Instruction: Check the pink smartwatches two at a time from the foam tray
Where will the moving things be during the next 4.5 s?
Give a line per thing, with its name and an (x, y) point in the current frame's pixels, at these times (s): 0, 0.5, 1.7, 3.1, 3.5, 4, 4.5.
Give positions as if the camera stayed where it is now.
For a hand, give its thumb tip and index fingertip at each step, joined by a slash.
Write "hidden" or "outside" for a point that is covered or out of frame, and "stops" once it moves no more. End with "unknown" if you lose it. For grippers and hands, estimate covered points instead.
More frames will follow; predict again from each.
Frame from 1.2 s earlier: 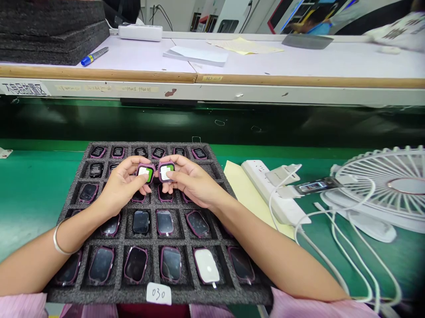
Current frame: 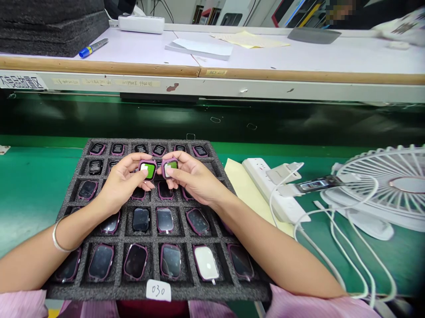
pink smartwatch: (147, 170) (148, 166) (148, 166) (142, 167) (135, 168) (135, 168) hidden
pink smartwatch: (170, 168) (172, 165) (173, 163) (207, 166) stops
pink smartwatch: (87, 189) (87, 189) (87, 189) hidden (80, 193) (86, 148) (134, 156)
pink smartwatch: hidden hidden hidden (113, 191) (113, 191) (133, 177) (157, 161)
left hand: (152, 172)/(150, 160) (153, 179)/(149, 154) (151, 176)/(150, 152) (150, 157)/(147, 144) (92, 190)/(84, 187) (113, 148)/(114, 141) (149, 159)/(145, 148)
right hand: (164, 170)/(163, 160) (167, 177)/(165, 155) (168, 173)/(167, 155) (210, 171)/(202, 152) (128, 197)/(126, 189) (125, 190)/(125, 182) (159, 164)/(152, 150)

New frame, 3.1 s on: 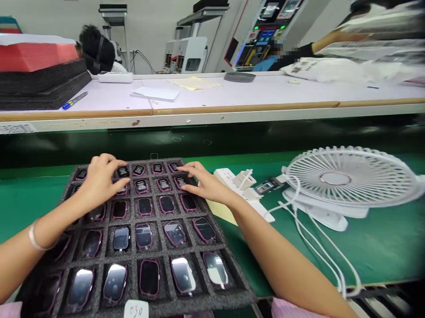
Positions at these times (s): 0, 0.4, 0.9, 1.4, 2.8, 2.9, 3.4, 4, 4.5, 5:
pink smartwatch: hidden (65, 215) (64, 177) (106, 179) (106, 184) (105, 184) (108, 185) stops
pink smartwatch: (98, 212) (98, 212) (113, 197) (132, 181) (132, 186) stops
left hand: (128, 178)/(127, 167) (79, 213)/(72, 211) (92, 174)/(95, 168) (125, 180)/(124, 170) (123, 188)/(121, 172) (123, 188)/(121, 174) (125, 189)/(124, 176) stops
right hand: (183, 186)/(175, 170) (110, 216)/(110, 209) (107, 209)/(106, 202) (131, 183)/(129, 172) (135, 188)/(126, 176) stops

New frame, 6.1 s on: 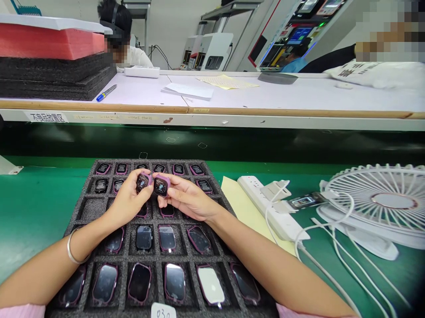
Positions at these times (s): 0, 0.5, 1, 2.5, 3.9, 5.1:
pink smartwatch: (143, 182) (144, 178) (145, 180) (150, 184) (150, 184) (150, 190)
left hand: (152, 185)/(150, 173) (153, 183)/(152, 171) (149, 178)/(146, 167) (153, 192)/(152, 176) (155, 185)/(152, 176) (163, 215)/(159, 168)
right hand: (168, 191)/(153, 176) (167, 180)/(156, 169) (167, 181)/(161, 170) (162, 192)/(161, 174) (163, 186)/(160, 176) unknown

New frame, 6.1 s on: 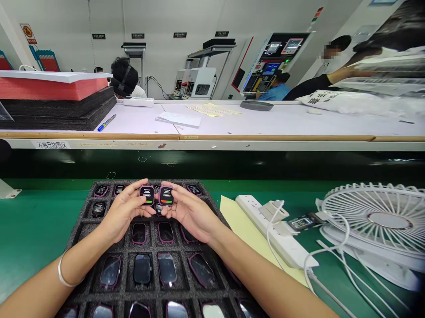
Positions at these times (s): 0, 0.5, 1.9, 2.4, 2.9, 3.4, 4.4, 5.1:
pink smartwatch: (147, 195) (147, 193) (146, 194) (147, 193) (148, 193) (152, 199) (142, 172) (137, 92)
pink smartwatch: (167, 195) (167, 194) (164, 195) (165, 194) (167, 195) (171, 197) (165, 175) (185, 91)
left hand: (150, 196)/(148, 180) (152, 202)/(147, 178) (154, 205)/(149, 181) (153, 206)/(149, 179) (155, 204)/(150, 180) (153, 202)/(155, 186) (144, 179)/(143, 157) (151, 119)/(136, 55)
right hand: (170, 191)/(162, 184) (167, 204)/(163, 184) (165, 209)/(161, 185) (166, 209)/(162, 185) (165, 207)/(162, 185) (165, 201)/(165, 188) (168, 165)/(162, 163) (186, 121)/(181, 69)

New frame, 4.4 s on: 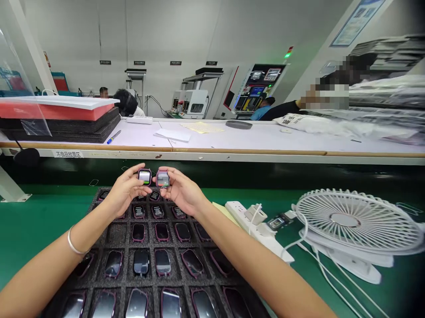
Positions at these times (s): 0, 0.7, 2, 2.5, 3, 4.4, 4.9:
pink smartwatch: (144, 177) (144, 122) (149, 177) (148, 193) (148, 195) (146, 199) (146, 200)
pink smartwatch: (163, 179) (173, 123) (167, 177) (165, 191) (164, 195) (163, 198) (162, 200)
left hand: (146, 181)/(145, 165) (152, 138)/(144, 102) (155, 184)/(150, 161) (154, 198)/(150, 179) (150, 198)/(149, 185) (152, 208)/(146, 189) (151, 209)/(147, 191)
right hand: (165, 171)/(160, 170) (174, 140)/(171, 110) (169, 184)/(162, 166) (166, 198)/(161, 182) (163, 202)/(160, 189) (164, 207)/(161, 191) (164, 210)/(160, 192)

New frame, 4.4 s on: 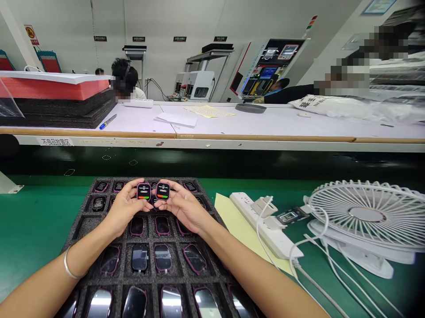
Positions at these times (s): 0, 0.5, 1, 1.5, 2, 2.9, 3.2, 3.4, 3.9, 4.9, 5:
pink smartwatch: (143, 192) (144, 193) (145, 193) (144, 193) (143, 196) (91, 226) (89, 228) (89, 228) (88, 226) hidden hidden
pink smartwatch: (163, 191) (162, 193) (163, 193) (162, 193) (163, 197) (152, 208) (147, 208) (138, 217) (110, 228) hidden hidden
pink smartwatch: (136, 226) (136, 226) (136, 226) (136, 226) (136, 226) (136, 226) (136, 226) (136, 226) (136, 216) (135, 190) (134, 191)
pink smartwatch: (162, 225) (162, 225) (162, 225) (162, 225) (162, 225) (162, 225) (162, 225) hidden hidden (158, 205) (154, 204)
left hand: (150, 202)/(144, 181) (149, 203)/(145, 182) (146, 201)/(146, 181) (149, 202)/(146, 182) (154, 202)/(147, 185) (89, 233)/(99, 211) (88, 235)/(97, 213) (83, 235)/(93, 212) (103, 229)/(108, 216) (148, 194)/(142, 189) (145, 197)/(142, 190)
right hand: (164, 201)/(161, 183) (164, 204)/(160, 184) (166, 203)/(161, 184) (163, 203)/(159, 184) (165, 199)/(159, 188) (149, 205)/(147, 200) (147, 221)/(142, 197) (133, 231)/(130, 209) (119, 221)/(121, 204) (159, 198)/(152, 193) (157, 201)/(150, 193)

